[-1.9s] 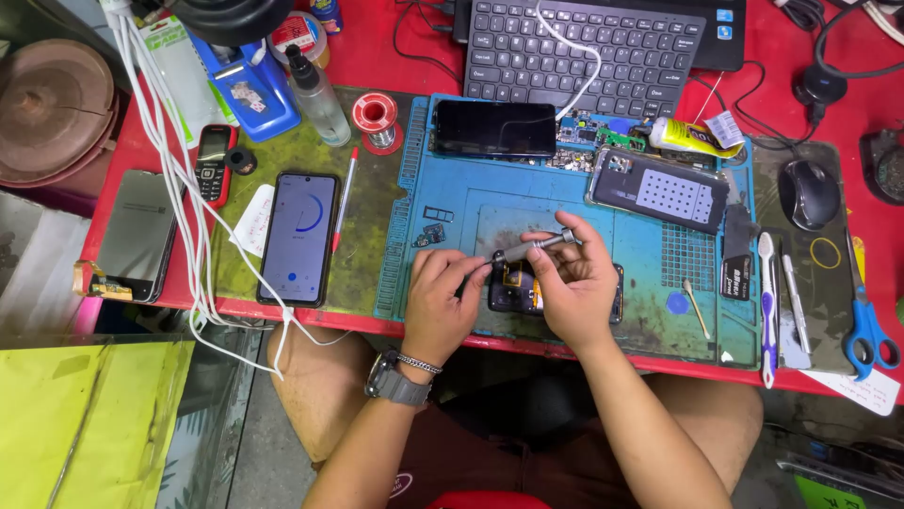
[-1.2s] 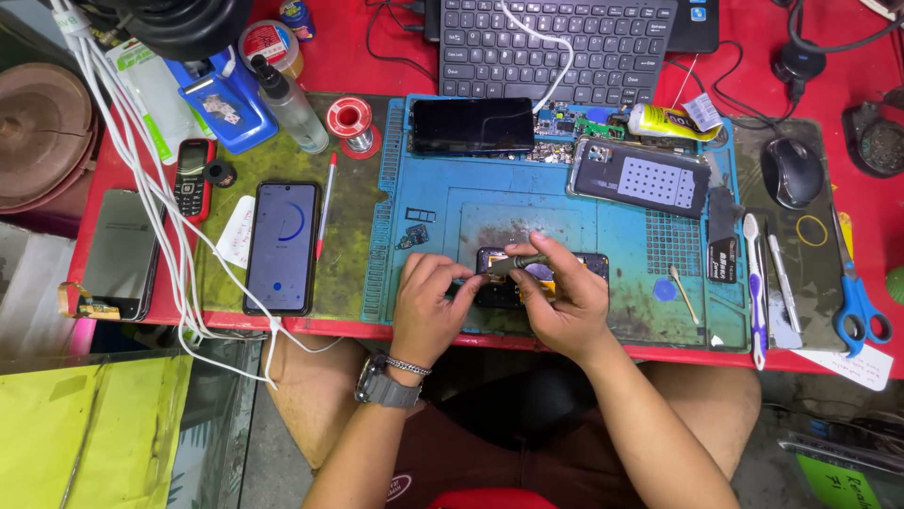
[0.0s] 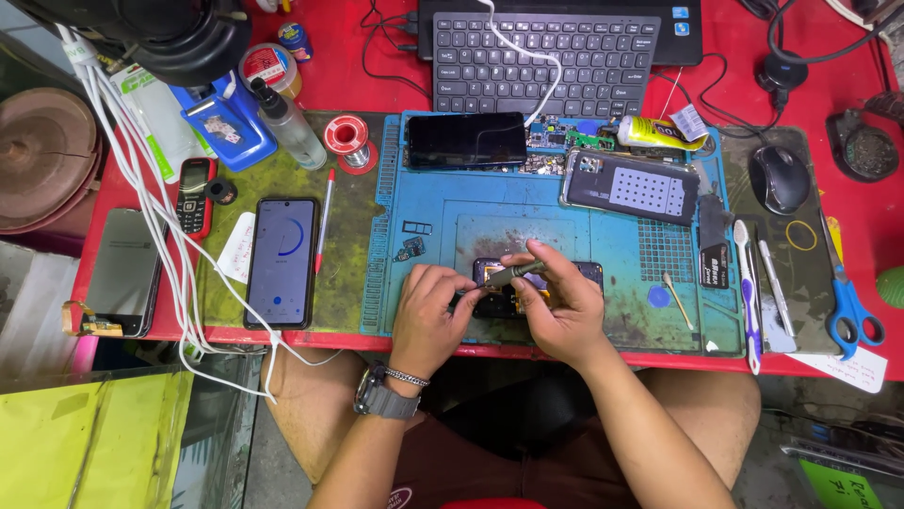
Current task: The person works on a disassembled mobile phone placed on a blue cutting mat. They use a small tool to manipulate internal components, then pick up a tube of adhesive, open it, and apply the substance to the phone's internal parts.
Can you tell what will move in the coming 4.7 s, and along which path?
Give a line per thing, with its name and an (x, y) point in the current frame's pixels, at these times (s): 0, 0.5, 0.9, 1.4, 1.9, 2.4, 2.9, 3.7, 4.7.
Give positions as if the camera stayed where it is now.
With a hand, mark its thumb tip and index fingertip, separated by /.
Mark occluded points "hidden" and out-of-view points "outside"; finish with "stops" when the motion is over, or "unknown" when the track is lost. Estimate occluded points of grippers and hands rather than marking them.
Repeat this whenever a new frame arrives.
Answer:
precision screwdriver: (514, 271) (509, 276) (505, 283) (504, 278) (503, 280) (571, 270) (554, 281) (529, 294) (526, 296)
left hand: (479, 290)/(470, 289) (477, 290)/(472, 288) (479, 291)/(473, 289) (477, 289)/(474, 288) (481, 292)/(479, 286) (504, 327)/(488, 269) (505, 324)/(483, 264) (504, 329)/(490, 277) (502, 323)/(509, 303)
right hand: (518, 283)/(529, 244) (512, 283)/(521, 250) (510, 289)/(517, 255) (510, 284)/(517, 250) (507, 287)/(506, 256) (579, 276)/(608, 242) (557, 289)/(574, 256) (537, 298)/(521, 277) (531, 300)/(520, 286)

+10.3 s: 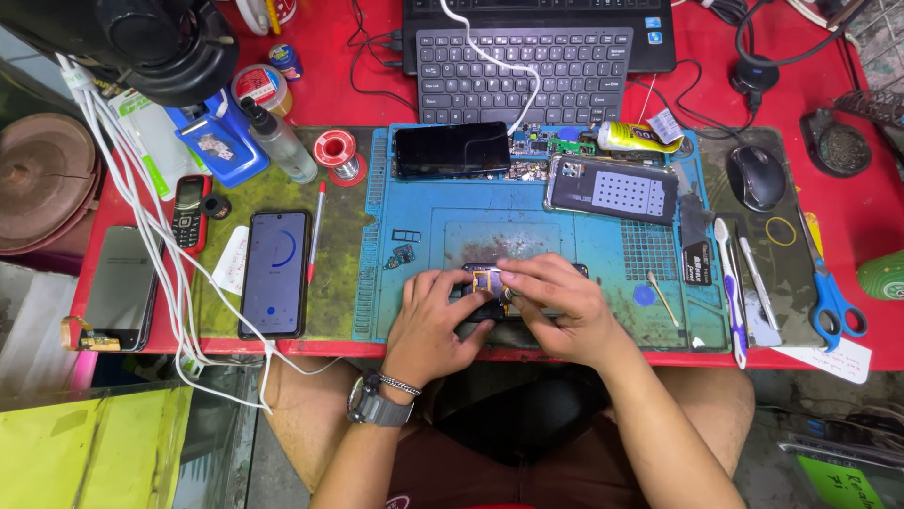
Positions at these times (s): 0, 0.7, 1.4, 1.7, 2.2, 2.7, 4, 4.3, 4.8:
precision screwdriver: (506, 290) (507, 293) (544, 274) (653, 247) (730, 263) (720, 267) stops
left hand: (489, 324)/(489, 297) (490, 325)/(490, 296) (491, 326)/(502, 307) (488, 326)/(504, 306) (490, 327)/(493, 294) (489, 327)/(487, 292) (488, 324)/(478, 287) (492, 323)/(479, 278) (495, 326)/(485, 273)
right hand: (511, 292)/(495, 277) (514, 295)/(499, 280) (539, 287)/(556, 245) (653, 258)/(698, 220) (726, 277)/(740, 247) (715, 277)/(728, 255) (535, 323)/(542, 267) (531, 321)/(544, 256) (532, 325)/(546, 260)

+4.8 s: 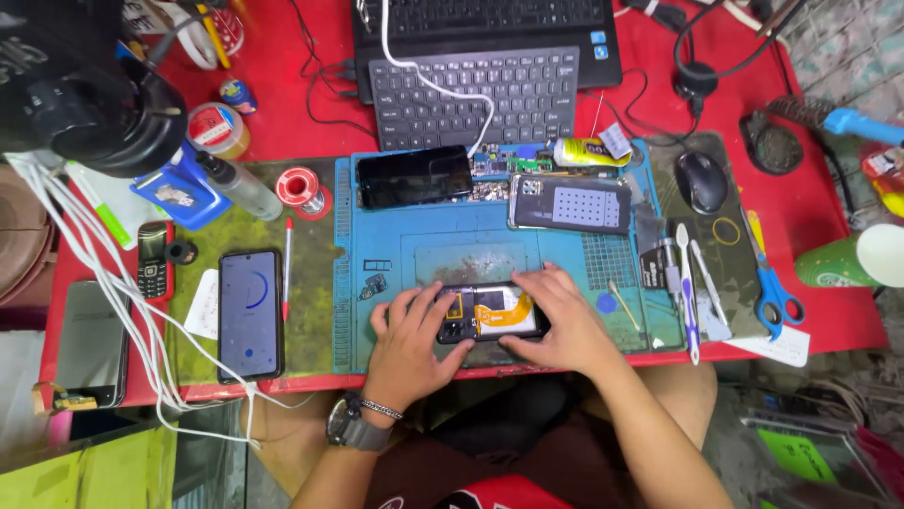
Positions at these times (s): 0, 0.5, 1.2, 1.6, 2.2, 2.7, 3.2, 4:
opened phone with orange flex cable: (492, 312) (492, 307) (525, 289) (527, 288) (524, 289) (517, 305) (502, 295) (497, 297)
left hand: (468, 344)/(454, 294) (467, 334)/(446, 296) (454, 275)/(469, 272) (466, 298)/(450, 267) (486, 329)/(453, 254) (477, 308)/(467, 276) (449, 316)/(461, 305) (456, 332)/(458, 315)
right hand: (502, 340)/(510, 279) (527, 316)/(510, 299) (554, 282)/(558, 278) (565, 281)/(562, 277) (575, 278)/(567, 279) (556, 294)/(554, 281) (545, 299)/(541, 296) (535, 322)/(530, 290)

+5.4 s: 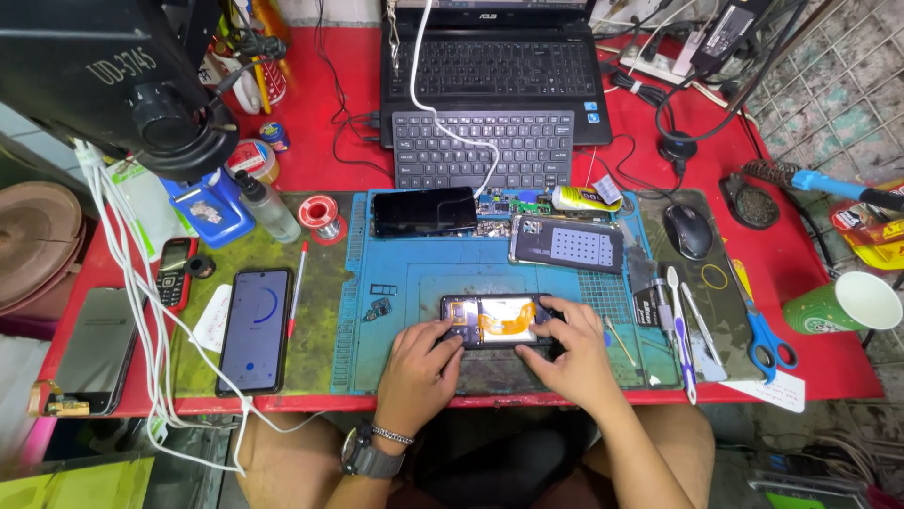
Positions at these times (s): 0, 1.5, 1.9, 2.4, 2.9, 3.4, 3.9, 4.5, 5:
dark phone back cover with dotted sticker: (566, 245) (567, 246) (503, 321) stops
left hand: (459, 352)/(461, 339) (463, 349)/(463, 336) (456, 345)/(448, 324) (458, 347)/(452, 331) (460, 348)/(454, 335) (282, 203)/(213, 182) (272, 203)/(242, 205) (270, 193)/(250, 184) (222, 214)/(191, 217)
right hand: (519, 350)/(533, 336) (589, 284)/(596, 238) (532, 359)/(530, 318) (525, 351)/(522, 314) (528, 354)/(522, 315) (524, 353)/(522, 309) stops

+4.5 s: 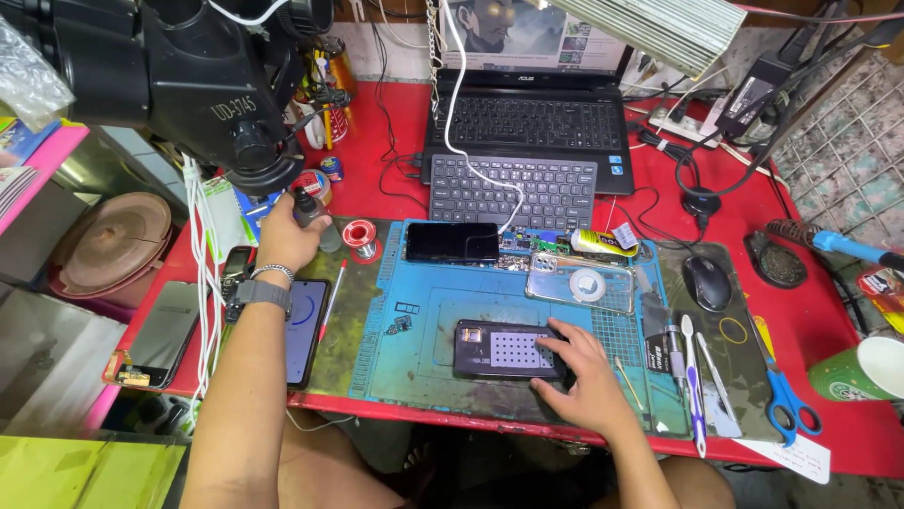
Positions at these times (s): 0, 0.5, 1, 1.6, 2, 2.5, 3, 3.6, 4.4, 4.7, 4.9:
blue tape dispenser: (258, 209) (258, 209) (275, 203) (220, 185) (225, 189) (227, 185) (217, 181) (217, 191) stops
white and green plastic package: (220, 219) (220, 219) (220, 219) (220, 219) (220, 219) (220, 219) (220, 219) (220, 219) (191, 219) (128, 201) (108, 194)
left hand: (326, 217)/(310, 208) (284, 231)/(260, 231) (273, 211)/(251, 221) (236, 193)/(221, 197) (241, 199)/(211, 202) (239, 199)/(220, 202) (235, 196)/(211, 202) (236, 230)/(195, 237) (207, 227)/(177, 243) (169, 236)/(139, 246) (161, 201)/(160, 231)
right hand: (534, 382)/(535, 342) (534, 382)/(534, 342) (531, 380)/(535, 338) (541, 374)/(544, 337) (545, 376)/(546, 338) (563, 381)/(561, 341) (540, 375)/(544, 337) (542, 374)/(549, 337) (539, 366)/(543, 336) (542, 372)/(546, 339) (543, 375)/(544, 341)

